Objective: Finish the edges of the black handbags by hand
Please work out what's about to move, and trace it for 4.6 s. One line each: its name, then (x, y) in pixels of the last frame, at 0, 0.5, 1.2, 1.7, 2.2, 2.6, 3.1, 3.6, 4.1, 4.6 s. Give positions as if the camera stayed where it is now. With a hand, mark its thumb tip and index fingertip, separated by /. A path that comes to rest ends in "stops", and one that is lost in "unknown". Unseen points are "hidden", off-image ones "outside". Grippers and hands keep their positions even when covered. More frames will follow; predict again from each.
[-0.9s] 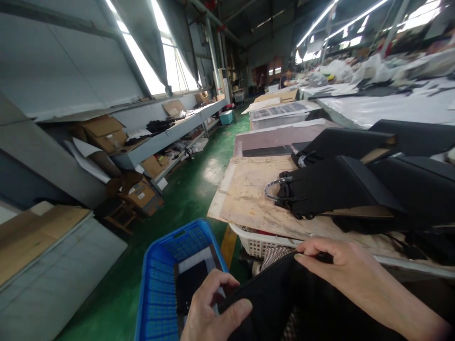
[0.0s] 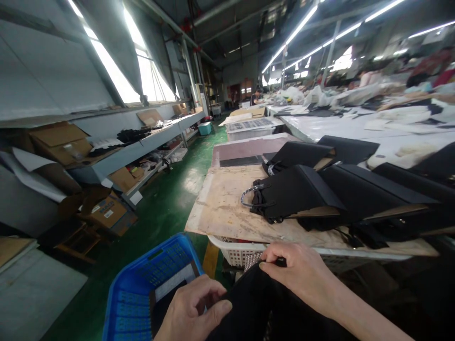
black handbag: (259, 308) (263, 306) (267, 300) (284, 295) (293, 295) (293, 299) (297, 303) (296, 302) (295, 299) (296, 297)
left hand: (226, 303)/(225, 304) (242, 293)/(240, 300) (268, 274)/(271, 275) (272, 271)/(279, 274) (280, 270)/(290, 274) (282, 274)/(294, 275) (284, 277)/(296, 271) (282, 277)/(295, 272) (282, 272)/(290, 278) (291, 274)/(303, 284)
right hand: (267, 261)/(268, 270) (270, 264)/(273, 274) (273, 263)/(275, 273) (303, 284)/(308, 287) (313, 276)/(317, 287) (307, 297)/(316, 289) (315, 282)/(301, 285) (310, 281)/(312, 288) (314, 274)/(313, 281) (315, 273)/(318, 279)

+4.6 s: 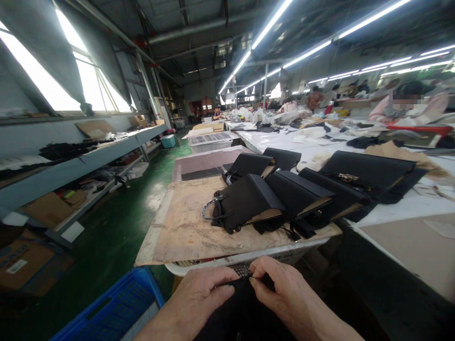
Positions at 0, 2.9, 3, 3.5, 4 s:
black handbag: (242, 313) (303, 340) outside outside outside
left hand: (235, 289)/(247, 296) (289, 312)/(290, 299) (298, 310)/(295, 308) (302, 321)/(296, 328) (292, 298)/(286, 301)
right hand: (259, 279)/(260, 286) outside/(337, 337) outside/(339, 339) outside/(343, 339) outside

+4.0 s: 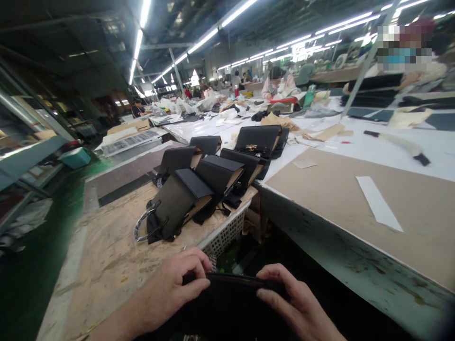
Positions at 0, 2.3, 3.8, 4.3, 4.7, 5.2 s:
black handbag: (227, 309) (224, 316) (187, 327) (188, 334) (163, 333) (170, 336)
left hand: (207, 281)/(201, 289) (204, 289)/(200, 294) (173, 295)/(165, 309) (170, 302)/(162, 312) (155, 315)/(154, 310) (156, 314)/(157, 319)

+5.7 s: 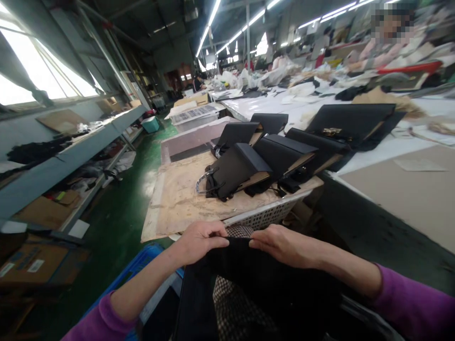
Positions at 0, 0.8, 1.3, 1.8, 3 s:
black handbag: (252, 279) (249, 272) (206, 261) (199, 264) (160, 275)
left hand: (228, 240)/(224, 245) (215, 249)/(218, 249) (150, 254)/(163, 244) (123, 275)/(130, 276) unknown
right hand: (250, 243)/(263, 255) (286, 251)/(298, 273) (221, 250)/(220, 240) (207, 259)/(198, 250) outside

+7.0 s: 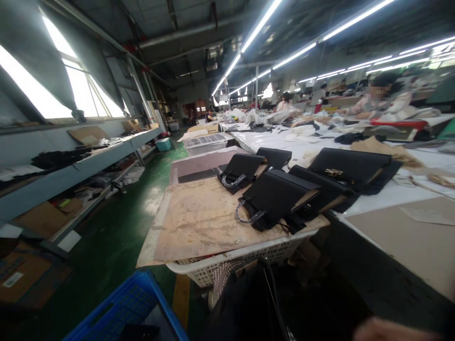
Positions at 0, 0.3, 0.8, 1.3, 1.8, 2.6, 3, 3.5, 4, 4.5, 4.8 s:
black handbag: hidden (245, 304) (222, 306) (212, 321) (209, 327) (212, 325) (212, 322) (221, 308) (223, 305) (228, 296) (237, 297)

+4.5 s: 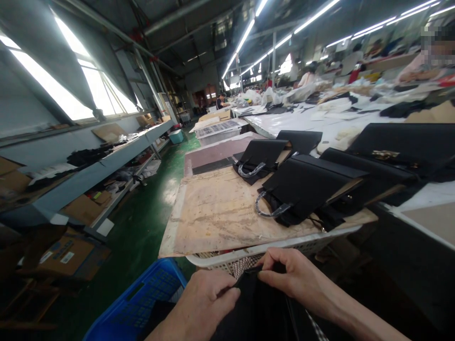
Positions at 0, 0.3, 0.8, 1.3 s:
black handbag: (259, 311) (270, 314) (271, 315) (276, 312)
left hand: (236, 290)/(227, 307) (241, 302)/(235, 315) (244, 307)/(237, 314) (253, 283)/(244, 299)
right hand: (262, 273)/(268, 279) (265, 277)/(272, 281) (266, 276)/(277, 283) (272, 281)/(276, 285)

